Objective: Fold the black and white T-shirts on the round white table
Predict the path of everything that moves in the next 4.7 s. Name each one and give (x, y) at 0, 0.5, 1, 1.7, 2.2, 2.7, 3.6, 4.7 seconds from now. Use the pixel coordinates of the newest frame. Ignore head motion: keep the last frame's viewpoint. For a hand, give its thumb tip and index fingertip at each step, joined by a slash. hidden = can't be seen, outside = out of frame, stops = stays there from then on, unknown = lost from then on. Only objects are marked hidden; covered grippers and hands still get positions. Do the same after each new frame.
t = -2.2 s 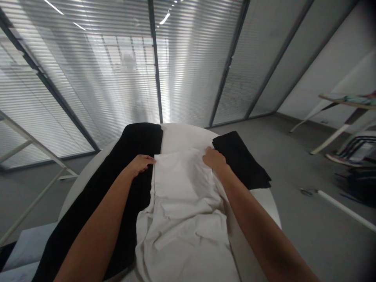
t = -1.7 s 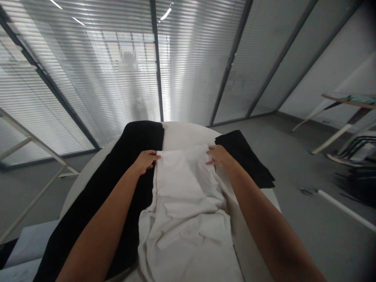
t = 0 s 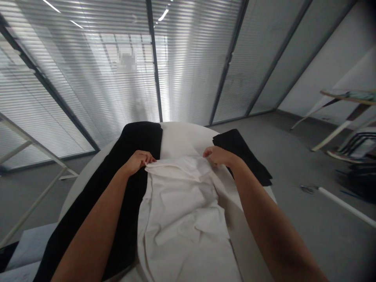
left hand: (148, 162)/(146, 163) (153, 166)/(159, 162) (168, 160)/(169, 152) (158, 168)/(162, 161) (151, 165)/(156, 159) (152, 165)/(152, 162) (149, 149)/(149, 145) unknown
right hand: (210, 162)/(203, 159) (201, 163)/(199, 158) (189, 155)/(188, 149) (195, 167)/(191, 160) (199, 162)/(198, 162) unknown

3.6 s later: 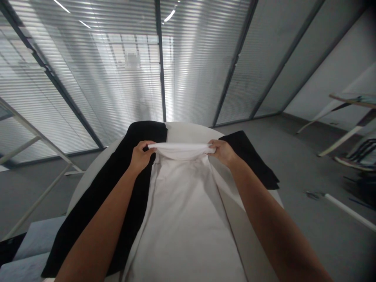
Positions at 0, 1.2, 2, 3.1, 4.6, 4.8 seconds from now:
white T-shirt: (184, 208) (185, 211) (184, 213) (185, 211) (187, 215) (186, 216)
right hand: (210, 146)/(210, 145) (197, 153)/(198, 151) (192, 158)/(195, 151) (214, 159)/(208, 157) (181, 166)/(180, 157) (182, 166)/(180, 159)

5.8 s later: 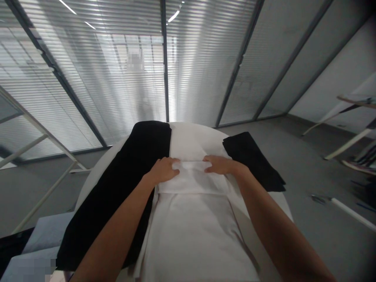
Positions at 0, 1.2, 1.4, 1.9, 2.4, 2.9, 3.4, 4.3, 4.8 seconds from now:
white T-shirt: (193, 213) (194, 175) (194, 177) (197, 185) (194, 187) (194, 188) (197, 185) (199, 185) (194, 184)
left hand: (178, 171)/(179, 161) (166, 148)/(166, 144) (167, 154)/(167, 149) (168, 170)/(173, 172) (189, 175)/(181, 166) (178, 165)/(174, 169) (176, 162)/(174, 160) (188, 178)/(183, 165) (150, 174)/(149, 167)
right hand: (205, 170)/(201, 162) (215, 146)/(211, 138) (219, 152)/(210, 145) (223, 169)/(215, 167) (187, 168)/(187, 160) (205, 173)/(205, 169) (220, 161)/(223, 164) (212, 173)/(213, 167) (203, 168)/(199, 162)

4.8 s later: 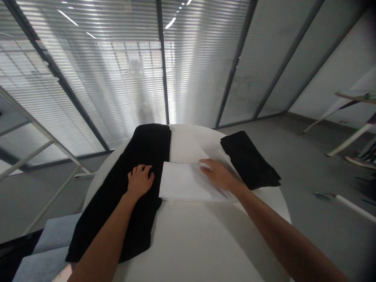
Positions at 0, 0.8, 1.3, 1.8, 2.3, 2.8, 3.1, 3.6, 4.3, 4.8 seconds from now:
white T-shirt: (194, 182) (211, 203) (261, 160) (251, 156) (247, 159) (251, 156) stops
right hand: (202, 166)/(198, 161) (209, 185)/(205, 180) (264, 141)/(257, 137) (255, 144)/(264, 137) (235, 145)/(237, 135) (205, 164)/(202, 153) (187, 184)/(184, 172) stops

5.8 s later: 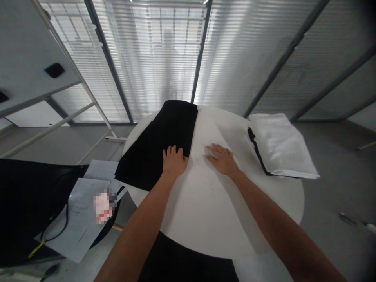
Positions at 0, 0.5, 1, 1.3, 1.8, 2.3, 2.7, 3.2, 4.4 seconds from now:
black T-shirt with pink lettering: (160, 145) (160, 145) (160, 145) (160, 145) (160, 145) (164, 145) (166, 146) (175, 147) (181, 157)
left hand: (184, 157)/(182, 149) (184, 157)/(182, 150) (184, 157)/(182, 151) (183, 157)/(182, 151) (181, 155)/(182, 153) (150, 150)/(143, 147) (159, 141)/(158, 141) (201, 157)/(204, 150) (162, 173)/(161, 167)
right hand: (207, 156)/(207, 148) (207, 156)/(207, 147) (207, 156)/(207, 148) (207, 156)/(207, 148) (207, 157)/(207, 148) (208, 157)/(207, 149) (213, 154)/(210, 149) (203, 140)/(201, 142) (231, 201)/(227, 197)

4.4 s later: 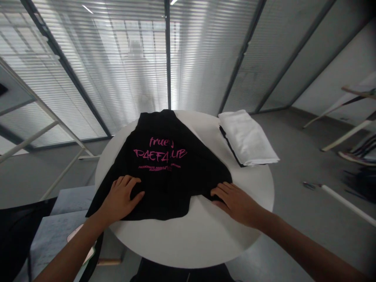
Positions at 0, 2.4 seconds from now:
black T-shirt with pink lettering: (160, 168) (169, 171)
left hand: (142, 189)/(141, 182) (118, 133)/(110, 131)
right hand: (214, 201)/(211, 198) (197, 128)/(199, 128)

